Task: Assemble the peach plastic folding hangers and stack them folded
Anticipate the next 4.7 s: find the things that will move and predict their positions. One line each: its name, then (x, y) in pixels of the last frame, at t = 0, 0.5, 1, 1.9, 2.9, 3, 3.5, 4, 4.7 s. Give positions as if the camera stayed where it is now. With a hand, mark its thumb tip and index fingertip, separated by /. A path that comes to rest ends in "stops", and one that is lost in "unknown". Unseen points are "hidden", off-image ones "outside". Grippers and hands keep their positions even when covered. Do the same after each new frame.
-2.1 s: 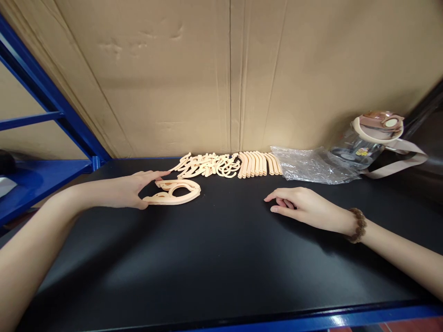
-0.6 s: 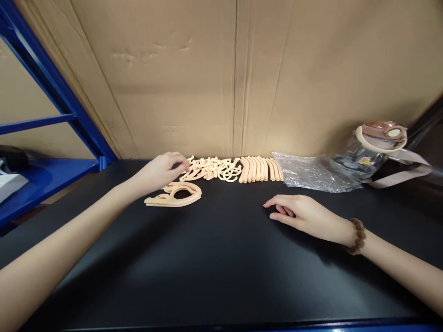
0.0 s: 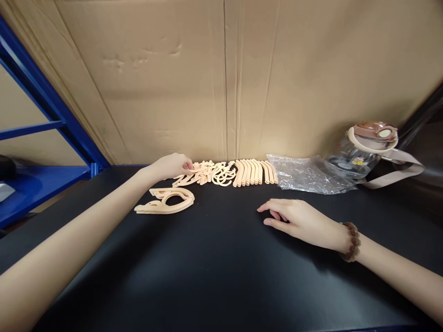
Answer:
peach notched hanger extension: hidden (213, 193) (235, 238) (230, 232) stops
peach notched hanger extension: hidden hidden hidden hidden (245, 243) (244, 243) (237, 239) (237, 235) (233, 238)
left hand: (194, 174)/(191, 175) (210, 200)/(206, 201) (227, 258)/(212, 252) (190, 186)/(187, 184) (235, 252)/(233, 257) (237, 252)/(231, 259) (232, 244)/(227, 236) (233, 231)/(229, 215) (226, 181)/(223, 187)

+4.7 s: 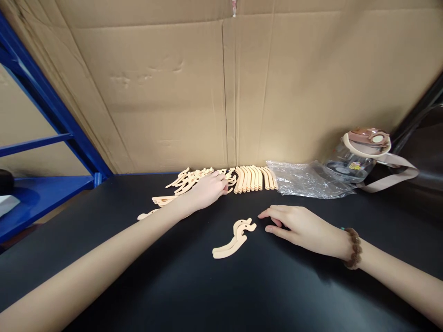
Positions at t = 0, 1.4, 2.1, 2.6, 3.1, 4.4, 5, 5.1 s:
peach hanger hook: hidden (211, 229) (217, 241) stops
peach curved hanger arm: hidden hidden (267, 176) (270, 173) (274, 170) (246, 213) (244, 215) (244, 216)
peach curved hanger arm: hidden hidden (270, 176) (274, 173) (278, 169) (248, 209) stops
left hand: (228, 188)/(225, 195) (212, 218)/(219, 227) (211, 214)/(217, 218) (218, 220)/(221, 224) (221, 230)/(231, 226) (224, 226)/(234, 219) (225, 227)/(231, 215) (225, 227)/(231, 217)
right hand: (267, 227)/(260, 221) (276, 191)/(273, 192) (267, 177)/(269, 172) unknown

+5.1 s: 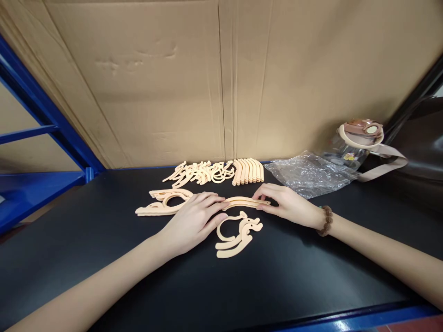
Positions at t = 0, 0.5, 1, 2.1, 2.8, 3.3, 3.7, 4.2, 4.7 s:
peach hanger hook: (218, 230) (218, 230) (219, 228) (228, 201) (243, 204) (244, 206) (245, 207) (254, 186) (262, 182)
left hand: (226, 216)/(231, 207) (226, 216)/(231, 204) (232, 239)/(235, 226) (229, 224)/(232, 225) (224, 214)/(227, 210) (228, 219)/(230, 217) (229, 222)/(232, 219) (224, 216)/(231, 209) (221, 211)/(216, 212)
right hand: (257, 206)/(255, 204) (258, 207)/(258, 207) (256, 210)/(255, 211) (255, 213)/(245, 202) (255, 225)/(247, 223) (254, 243)/(241, 219) (254, 252)/(241, 219) (251, 217)/(250, 198) (254, 207)/(254, 199)

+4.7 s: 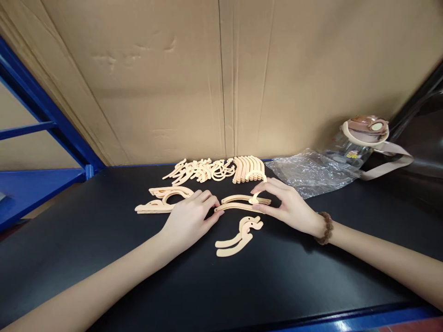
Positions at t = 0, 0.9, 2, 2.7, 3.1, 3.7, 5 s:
peach hanger hook: (263, 181) (266, 187) (262, 189) (259, 195) (259, 193) (265, 188) (263, 183)
peach curved hanger arm: (239, 206) (199, 213) (219, 215) (223, 222) (224, 223) (223, 219) (227, 215)
left hand: (221, 210)/(216, 210) (205, 178)/(207, 188) (235, 221)/(238, 217) (239, 232)/(245, 225) (245, 237)/(246, 231) (233, 226)/(239, 220) (228, 219)/(238, 211)
right hand: (255, 206)/(254, 198) (255, 203)/(251, 204) (253, 216)/(251, 215) (253, 227)/(251, 223) (250, 222)/(250, 219) (255, 209)/(252, 210) (256, 205)/(254, 206)

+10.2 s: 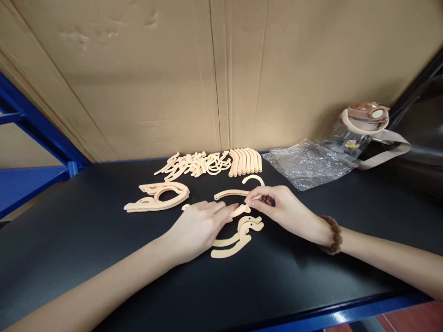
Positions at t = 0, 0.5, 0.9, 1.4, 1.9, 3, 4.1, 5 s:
peach hanger hook: (261, 181) (260, 177) (219, 168) (196, 168) (213, 177) (227, 189) stops
peach curved hanger arm: (221, 217) (221, 214) (210, 206) (205, 200) (201, 220) (196, 242) (203, 230) (198, 239)
peach curved hanger arm: (237, 193) (237, 193) (240, 193) (244, 191) (243, 203) (243, 213) (241, 218) (244, 213)
left hand: (230, 216)/(236, 210) (228, 216)/(236, 207) (219, 206)/(219, 186) (213, 189)/(219, 194) (215, 194)/(226, 198) (226, 209)/(236, 208) stops
right hand: (248, 201)/(245, 206) (250, 202)/(241, 200) (254, 201)/(241, 192) (260, 189)/(249, 187) (251, 208)/(246, 205) (247, 215)/(245, 207) (247, 219)/(247, 212) (250, 214)/(245, 205)

